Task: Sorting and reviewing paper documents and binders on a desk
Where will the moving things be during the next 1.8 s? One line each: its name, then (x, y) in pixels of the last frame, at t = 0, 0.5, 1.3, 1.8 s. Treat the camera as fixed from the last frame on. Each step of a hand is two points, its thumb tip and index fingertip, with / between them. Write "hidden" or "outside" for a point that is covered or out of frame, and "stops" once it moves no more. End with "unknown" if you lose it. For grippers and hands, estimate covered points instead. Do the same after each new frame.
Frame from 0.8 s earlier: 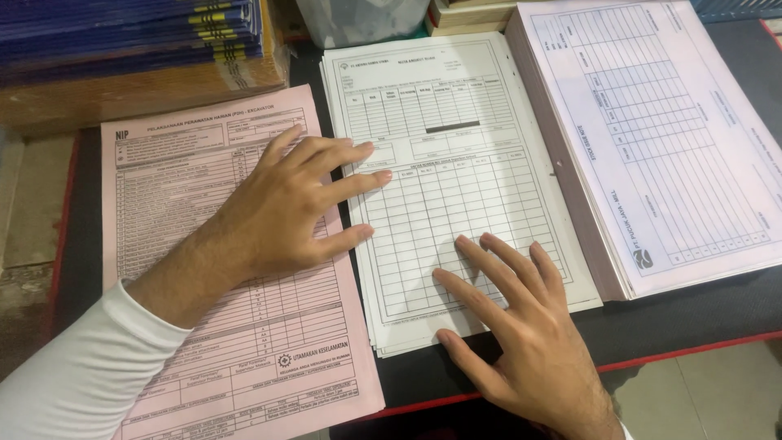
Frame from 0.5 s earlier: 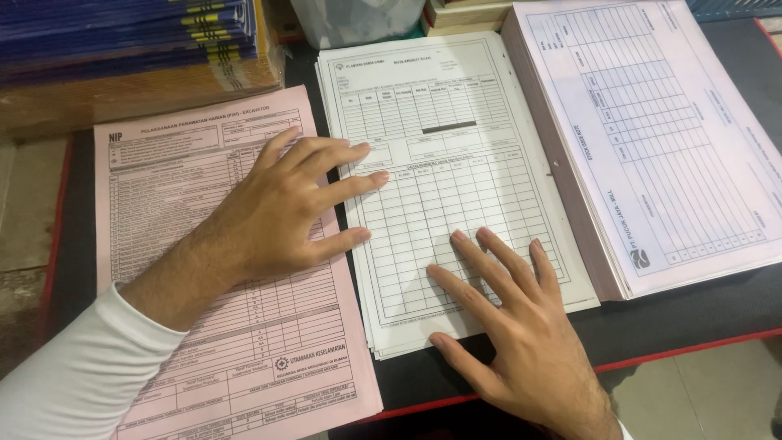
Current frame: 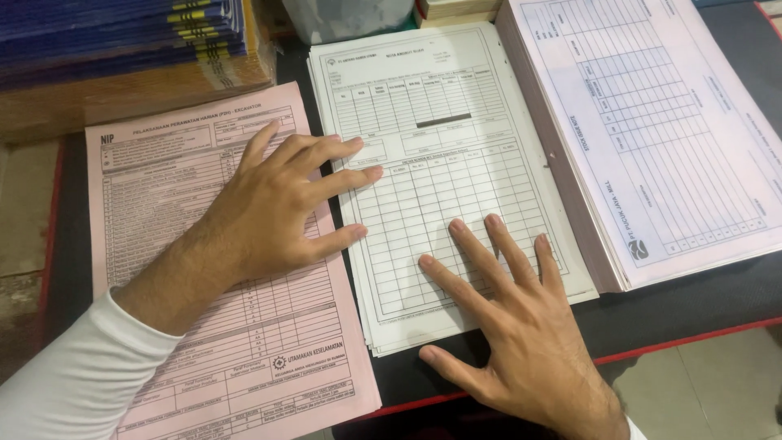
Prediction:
pale pink form sheet with blue table and dark logo: (654, 127) (654, 127) (647, 132) (638, 133)
left hand: (362, 238)/(377, 172) (351, 240)/(369, 174) (330, 243)/(352, 177) (337, 231)/(347, 148)
right hand: (420, 351)/(422, 258) (475, 387)/(476, 336) (612, 255)/(631, 215) (701, 265)/(676, 229)

